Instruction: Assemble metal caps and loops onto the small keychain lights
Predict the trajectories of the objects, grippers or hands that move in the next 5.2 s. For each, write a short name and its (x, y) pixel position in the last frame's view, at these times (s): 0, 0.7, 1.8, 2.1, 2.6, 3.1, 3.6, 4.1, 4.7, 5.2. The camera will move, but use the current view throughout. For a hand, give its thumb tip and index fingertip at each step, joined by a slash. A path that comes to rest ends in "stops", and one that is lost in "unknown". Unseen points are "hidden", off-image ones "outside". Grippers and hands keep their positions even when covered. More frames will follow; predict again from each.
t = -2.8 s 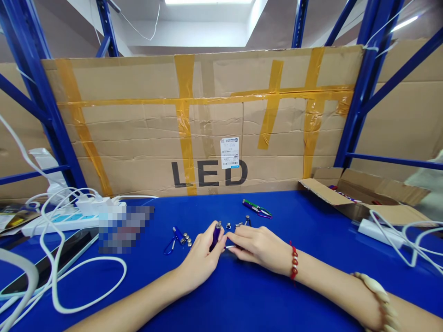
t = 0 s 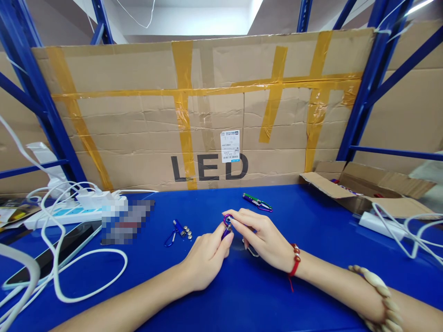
purple keychain light: (226, 232) (224, 234) (251, 202) (250, 203) (245, 199) stops
blue keychain light: (178, 227) (178, 227) (178, 227) (178, 227) (178, 227) (188, 220) (222, 228) (224, 228) (205, 204) (197, 212)
left hand: (232, 234)/(232, 244) (233, 237)/(230, 231) (225, 237)/(232, 229) (224, 237)/(232, 231) (219, 234)/(212, 217) (221, 235)/(210, 216) (220, 229)/(226, 219) (219, 230)/(217, 228) (203, 201)/(203, 200) (198, 204)/(197, 213)
right hand: (235, 222)/(221, 216) (232, 223)/(225, 224) (253, 207)/(249, 203) (253, 207)/(249, 200) (243, 211)/(237, 210) (241, 214)/(236, 215) (247, 205)/(240, 201) (242, 210)/(237, 211) (241, 219)/(235, 219) (243, 217)/(237, 218)

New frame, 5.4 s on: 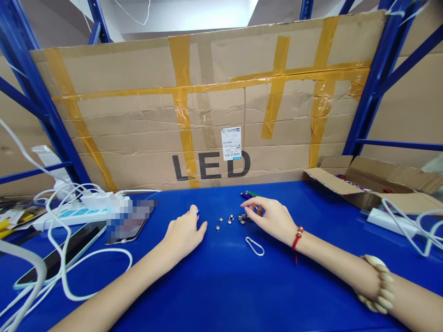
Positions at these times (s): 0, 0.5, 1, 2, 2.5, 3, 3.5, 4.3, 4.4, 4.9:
blue keychain light: (197, 214) (212, 226) (219, 226) (227, 233) (216, 223) (207, 214) (211, 218) stops
silver button battery: (217, 228) (217, 228) (217, 228) (217, 228) (217, 228) (217, 228) (230, 231) (231, 235) stops
left hand: (205, 221)/(199, 219) (226, 227)/(219, 227) (224, 224)/(223, 233) (234, 236)/(234, 243) (230, 236)/(229, 241) (213, 212)/(212, 221) (219, 213)/(221, 222) (217, 212)/(218, 224) (218, 212)/(219, 225) (219, 212)/(218, 221)
right hand: (248, 209)/(242, 209) (243, 224)/(238, 219) (244, 224)/(239, 222) (233, 232)/(232, 231) (232, 240)/(228, 236) (237, 231)/(232, 223) (235, 236)/(227, 231) (251, 254)/(246, 242) (250, 249)/(245, 239) (329, 163)/(335, 160)

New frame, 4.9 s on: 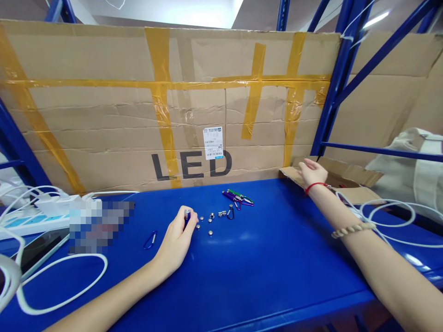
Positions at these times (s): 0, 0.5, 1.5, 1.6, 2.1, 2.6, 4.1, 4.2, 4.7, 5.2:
blue keychain light: (187, 218) (188, 221) (191, 221) (192, 221) (189, 219) (174, 210) (185, 219) stops
black carabiner loop: (230, 212) (230, 212) (241, 192) (265, 175) (270, 180) (276, 187) (270, 194) (271, 194) (274, 183) (264, 193)
left hand: (197, 211)/(196, 221) (199, 215)/(196, 224) (201, 216)/(200, 227) (201, 217)/(201, 228) (197, 213)/(200, 227) (182, 203)/(185, 215) (192, 208)/(193, 221) (191, 208)/(193, 221) (193, 208)/(194, 223) (194, 210)/(195, 225)
right hand: (297, 163)/(302, 160) (257, 188)/(255, 185) (241, 192)/(242, 193) (262, 173)/(261, 173) (287, 173)/(290, 165) (217, 218)/(214, 218) (267, 193)/(270, 191) (267, 193)/(269, 192) (269, 176)/(268, 177) (262, 185)/(262, 187)

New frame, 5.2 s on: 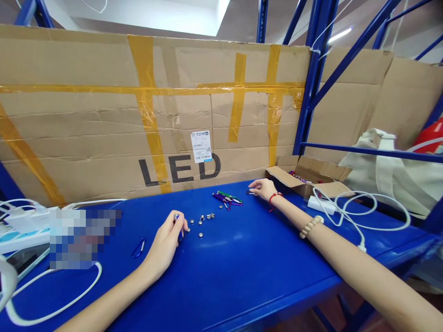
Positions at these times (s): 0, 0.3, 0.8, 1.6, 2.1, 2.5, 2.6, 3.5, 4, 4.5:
blue keychain light: (178, 222) (178, 223) (178, 222) (170, 216) (174, 218) (177, 223) (184, 227) (185, 227) (185, 229) (185, 230)
black carabiner loop: (251, 193) (248, 193) (266, 171) hidden hidden hidden hidden hidden hidden hidden
left hand: (184, 213)/(185, 229) (185, 214)/(186, 229) (186, 214)/(187, 228) (179, 210)/(181, 216) (182, 216)/(187, 216) (187, 217)/(190, 225) (191, 221)/(193, 232) (194, 221)/(192, 238) stops
right hand: (249, 185)/(250, 187) (247, 192)/(251, 193) (263, 168)/(261, 171) (244, 182)/(237, 179) (193, 240)/(188, 231) (196, 235)/(198, 231) (199, 234)/(201, 232) (204, 233)/(208, 232) stops

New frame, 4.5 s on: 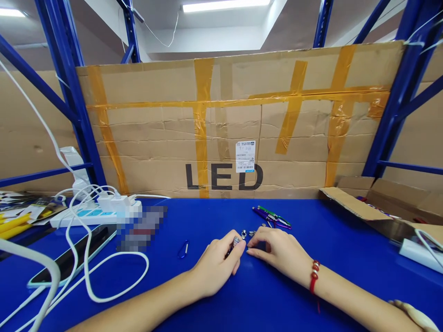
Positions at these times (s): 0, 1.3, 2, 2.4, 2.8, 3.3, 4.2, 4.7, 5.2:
blue keychain light: (234, 244) (236, 243) (238, 244) (237, 247) (222, 230) (220, 235) (228, 238) (231, 242) (234, 248)
silver button battery: (247, 249) (245, 240) (244, 240) (242, 245) hidden hidden hidden hidden hidden
silver button battery: hidden hidden hidden hidden (229, 245) (229, 244) (241, 265) (247, 236) (242, 242)
left hand: (245, 240)/(242, 255) (245, 246)/(239, 253) (245, 248)/(241, 254) (242, 248)/(241, 256) (228, 228)/(234, 231) (226, 232)/(236, 234) (237, 241)/(239, 246) (243, 243)/(244, 252) (246, 246)/(241, 261)
right hand: (250, 250)/(250, 250) (246, 243)/(240, 239) (246, 247)/(241, 245) (244, 249)/(241, 247) (244, 252)/(240, 243) (240, 264)/(230, 244) (242, 269)/(241, 266) (248, 241)/(247, 240) (249, 245)/(243, 243)

